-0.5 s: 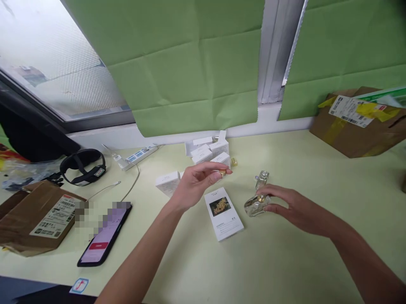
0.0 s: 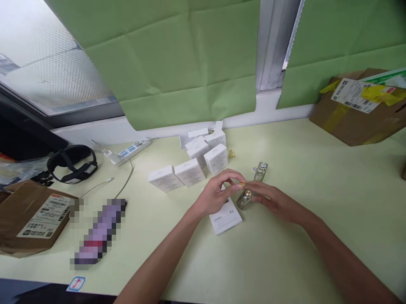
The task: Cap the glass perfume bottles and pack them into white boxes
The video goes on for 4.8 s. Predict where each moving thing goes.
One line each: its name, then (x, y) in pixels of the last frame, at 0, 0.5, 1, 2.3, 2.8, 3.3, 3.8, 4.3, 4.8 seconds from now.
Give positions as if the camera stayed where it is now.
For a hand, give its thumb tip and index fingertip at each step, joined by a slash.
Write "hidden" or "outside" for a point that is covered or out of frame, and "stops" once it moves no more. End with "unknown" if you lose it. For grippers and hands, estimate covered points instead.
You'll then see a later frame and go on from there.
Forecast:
oval glass perfume bottle: (245, 198) (247, 198) (246, 196) (242, 191) stops
small gold spray nozzle: (242, 184) (247, 191) (245, 189) hidden (242, 189) (240, 187) (240, 186) (240, 188) hidden
gold bottle cap: (231, 154) (231, 154) (231, 154) (231, 154) (231, 154) (230, 157) (229, 161) (227, 166) (238, 180)
left hand: (243, 185)/(247, 183) (248, 192)/(250, 189) (247, 192)/(250, 187) (239, 196)/(242, 180) (234, 193)/(243, 184) (234, 152)/(238, 154) (252, 157)/(249, 151) (232, 172)/(237, 165) (240, 182)/(241, 176)
right hand: (254, 199)/(241, 189) (237, 207)/(246, 177) (242, 207)/(251, 172) (249, 198)/(239, 184) (252, 196)/(240, 187) (252, 197)/(240, 186) (249, 198)/(239, 183) (248, 197)/(238, 185) (249, 198)/(245, 179)

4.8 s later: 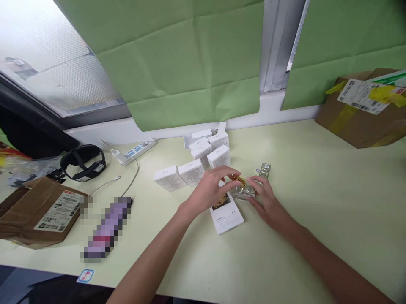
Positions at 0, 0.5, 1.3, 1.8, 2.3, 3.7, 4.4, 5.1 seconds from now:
oval glass perfume bottle: (244, 192) (244, 192) (244, 192) (246, 189) (249, 187) (255, 198) (250, 200) (250, 200)
gold bottle cap: (240, 181) (242, 183) (244, 185) (248, 182) (254, 179) (261, 189) (252, 193) (252, 193)
white perfume box with flower picture: (225, 210) (225, 210) (223, 212) (218, 217) (216, 216) (216, 194) (207, 195) (207, 195)
left hand: (242, 182)/(243, 176) (245, 188)/(246, 184) (218, 201)/(215, 186) (234, 200)/(224, 192) (221, 223)/(214, 194) (209, 204)/(213, 191) (194, 206)/(205, 191) (189, 144)/(186, 143)
right hand: (251, 199)/(247, 180) (251, 198)/(244, 181) (247, 196)/(244, 189) (250, 195)/(248, 185) (253, 193)/(252, 182) (263, 202)/(257, 192) (281, 188)/(278, 161) (319, 115)/(316, 106)

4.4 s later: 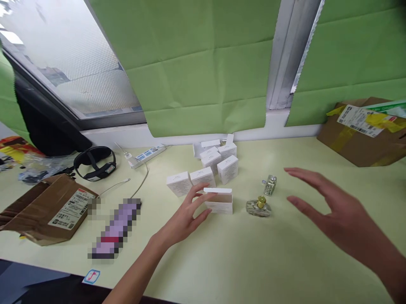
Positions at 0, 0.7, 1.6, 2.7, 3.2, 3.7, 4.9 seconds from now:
white folded cardboard insert: (197, 149) (198, 149) (235, 149) (238, 149) (234, 155) (239, 157) (245, 148)
left hand: (208, 210)/(218, 197) (200, 152)/(196, 151) (206, 127)/(198, 135) (232, 156)/(234, 150) (226, 152)/(226, 147) (229, 156)/(228, 151) (213, 199)/(221, 192)
right hand: (291, 198)/(288, 174) (324, 137)/(321, 129) (286, 133)/(266, 136) (244, 152)/(242, 133) (242, 164)/(236, 146) (250, 161)/(241, 152) (256, 155)/(250, 152)

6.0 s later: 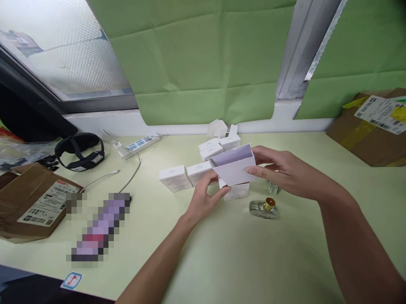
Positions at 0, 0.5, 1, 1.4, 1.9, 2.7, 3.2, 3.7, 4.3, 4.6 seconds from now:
white folded cardboard insert: (234, 165) (236, 166) (234, 166) (232, 168) (231, 169) (235, 174) (235, 178) (236, 180) stops
right hand: (251, 172)/(241, 163) (250, 172)/(241, 161) (246, 170)/(236, 157) (246, 172)/(235, 160) (244, 174)/(236, 166) (247, 180)/(238, 167) (244, 166)/(242, 169) (244, 170)/(243, 177) (242, 177)/(244, 183) (242, 177)/(242, 184)

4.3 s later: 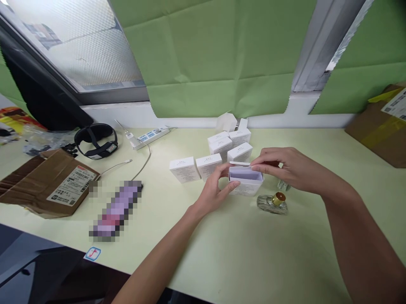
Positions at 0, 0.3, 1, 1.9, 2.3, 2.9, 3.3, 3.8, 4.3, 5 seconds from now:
white folded cardboard insert: (246, 173) (245, 174) (246, 174) (245, 176) (245, 176) (240, 172) (238, 170) (236, 171) (237, 173) (238, 174)
left hand: (238, 183)/(235, 167) (238, 183)/(235, 166) (240, 183)/(236, 166) (237, 176)/(237, 168) (238, 176)/(237, 168) (231, 174)/(232, 164) (229, 174)/(228, 163) (229, 175)/(226, 164) stops
right hand: (254, 168)/(254, 175) (253, 169)/(252, 176) (252, 168)/(253, 177) (248, 172)/(251, 178) (250, 171)/(252, 178) (246, 166)/(247, 173) (244, 164)/(242, 169) (242, 165)/(241, 169) (241, 167)/(242, 173) (243, 168)/(242, 172)

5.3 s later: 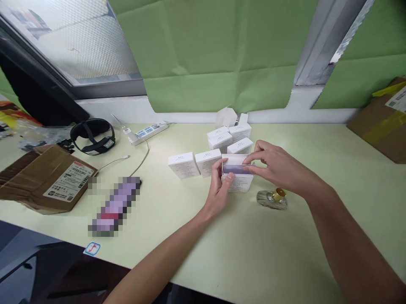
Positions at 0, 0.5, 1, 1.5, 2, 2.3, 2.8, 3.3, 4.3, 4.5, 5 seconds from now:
left hand: (232, 173)/(227, 161) (239, 180)/(230, 160) (240, 180)/(233, 160) (240, 180)/(233, 160) (240, 180)/(233, 159) (241, 181)/(235, 160) (233, 175)/(232, 161) (231, 176)/(232, 162) (236, 177)/(239, 174) (235, 178)/(238, 174) (232, 180)/(231, 177)
right hand: (243, 165)/(242, 168) (251, 158)/(249, 165) (249, 161)/(246, 168) (251, 162)/(248, 169) (251, 163)/(249, 173) (250, 163)/(250, 173) (247, 166)/(248, 176) (242, 171)/(245, 174) (269, 164)/(268, 167) (281, 190)/(272, 171) (279, 210)/(274, 179)

